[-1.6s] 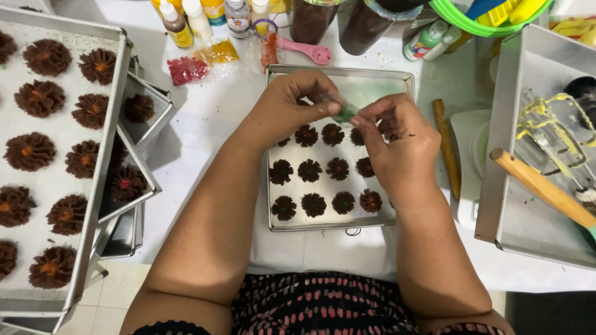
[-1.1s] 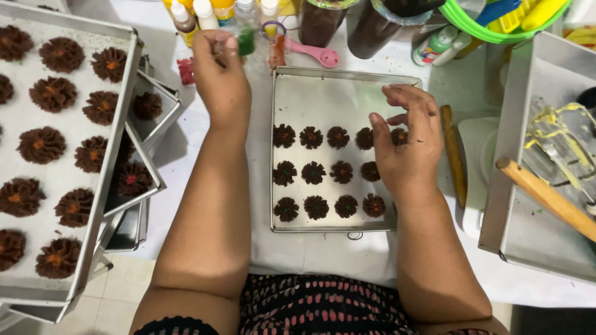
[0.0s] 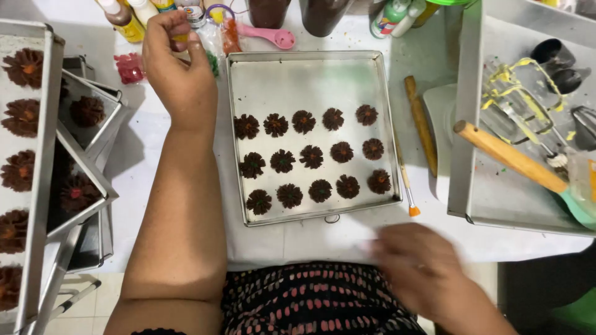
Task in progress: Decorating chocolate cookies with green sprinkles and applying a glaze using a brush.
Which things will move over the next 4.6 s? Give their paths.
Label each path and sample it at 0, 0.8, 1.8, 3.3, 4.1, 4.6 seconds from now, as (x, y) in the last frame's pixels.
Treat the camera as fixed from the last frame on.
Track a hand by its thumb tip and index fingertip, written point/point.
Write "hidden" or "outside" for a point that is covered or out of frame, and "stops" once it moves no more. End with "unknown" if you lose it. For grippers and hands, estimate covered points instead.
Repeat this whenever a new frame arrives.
wooden paintbrush with orange bristles: (403, 171) (405, 165) (324, 159) (302, 139) (338, 140) (397, 104)
left hand: (189, 40)/(184, 18) (186, 43)/(184, 25) (289, 94)/(296, 86) (251, 64)/(251, 60) (268, 82)/(272, 68) (229, 45)/(227, 38)
right hand: (400, 253)/(389, 235) (413, 190)/(418, 167) (352, 211)/(357, 188) (541, 228)/(469, 226) (353, 214)/(381, 172) (354, 83)/(352, 86)

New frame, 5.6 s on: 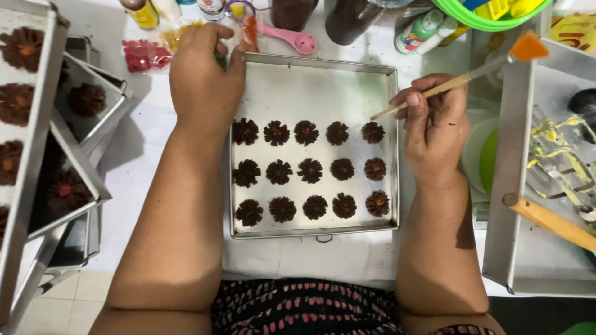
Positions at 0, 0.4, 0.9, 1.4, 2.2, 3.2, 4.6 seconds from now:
wooden paintbrush with orange bristles: (456, 82) (459, 76) (459, 78) (449, 78) (450, 75) (425, 121) (298, 85)
left hand: (239, 51)/(233, 39) (276, 62)/(277, 54) (275, 63)/(279, 57) (275, 62)/(276, 48) (274, 60)/(276, 49) (260, 38)/(263, 25) (308, 105)/(312, 82)
right hand: (418, 95)/(422, 92) (424, 90)/(427, 90) (424, 88)/(426, 93) (418, 89)/(421, 94) (421, 89)/(420, 91) (401, 110)/(393, 106) (333, 111)/(334, 71)

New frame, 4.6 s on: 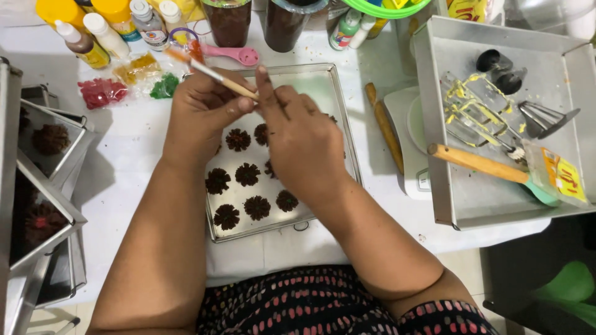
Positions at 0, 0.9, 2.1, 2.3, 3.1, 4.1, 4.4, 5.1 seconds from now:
wooden paintbrush with orange bristles: (238, 88) (214, 76) (212, 76) (212, 75) (211, 72) (208, 69) (209, 69) (212, 71)
left hand: (252, 104)/(251, 84) (207, 72)/(206, 68) (207, 73)/(207, 68) (208, 72)/(206, 70) (205, 69)/(203, 70) (192, 55)/(190, 54) (191, 54)/(195, 49) (195, 55)/(194, 51)
right hand: (277, 107)/(263, 70) (454, 183)/(453, 172) (461, 182)/(460, 180) (457, 184)/(454, 180) (483, 181)/(483, 178) (307, 124)/(302, 125) stops

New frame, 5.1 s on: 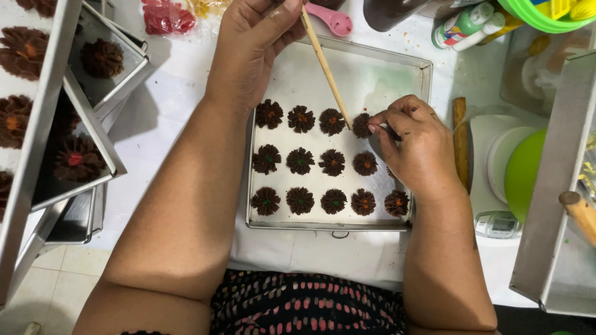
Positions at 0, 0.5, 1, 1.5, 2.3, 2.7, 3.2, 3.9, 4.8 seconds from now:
wooden paintbrush with orange bristles: (310, 33) (310, 33) (310, 31) (310, 29) (310, 30) (309, 32) (310, 31) (310, 31) (335, 47)
left hand: (298, 6)/(299, 0) (298, 6)/(299, 2) (296, 5)/(298, 3) (298, 2)/(304, 1) (299, 4)/outside (298, 5)/outside (298, 3)/(302, 0) (298, 3)/outside (333, 38)/(335, 33)
right hand: (380, 125)/(373, 123) (377, 126)/(374, 123) (381, 126)/(373, 125) (398, 115)/(377, 110) (402, 119)/(386, 124) (396, 126)/(372, 107) (399, 119)/(382, 113) (375, 128)/(373, 124) (393, 119)/(389, 100)

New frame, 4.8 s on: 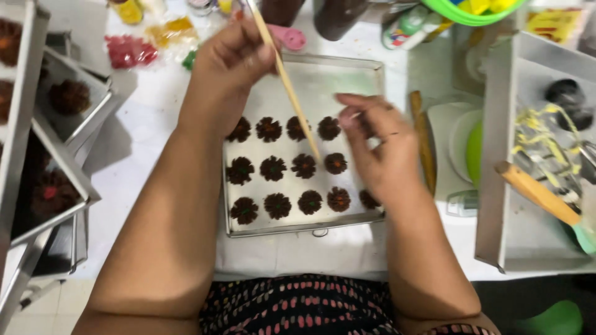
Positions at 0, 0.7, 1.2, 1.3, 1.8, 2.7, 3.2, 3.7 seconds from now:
wooden paintbrush with orange bristles: (278, 61) (356, 80) (338, 144) (338, 144) (337, 136) (368, 139) (437, 109) (421, 108)
left hand: (275, 54)/(276, 50) (269, 60)/(285, 47) (212, 34)/(232, 26) (207, 32)/(231, 25) (173, 39)/(184, 14) (177, 30)/(204, 17) (206, 26)/(227, 25) (217, 31)/(236, 34)
right hand: (344, 119)/(337, 102) (354, 122)/(351, 109) (357, 129)/(337, 116) (351, 128)/(335, 117) (354, 125)/(341, 108) (361, 128)/(359, 112) (389, 114)/(391, 109) (378, 117)/(388, 112)

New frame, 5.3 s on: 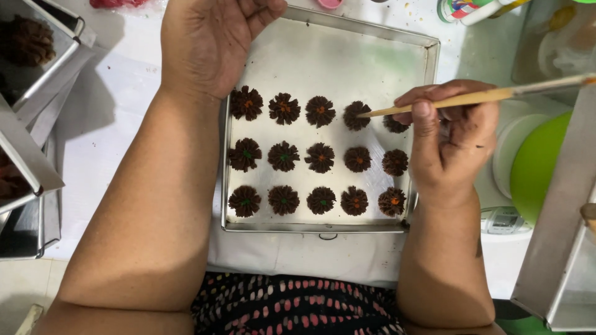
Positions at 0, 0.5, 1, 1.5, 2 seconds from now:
wooden paintbrush with orange bristles: (480, 97) (485, 99) (482, 113) (449, 121) (454, 122)
right hand: (427, 101)/(444, 97) (433, 99)/(452, 96) (447, 104)/(474, 102) (391, 112)/(409, 108) (396, 111)/(412, 108)

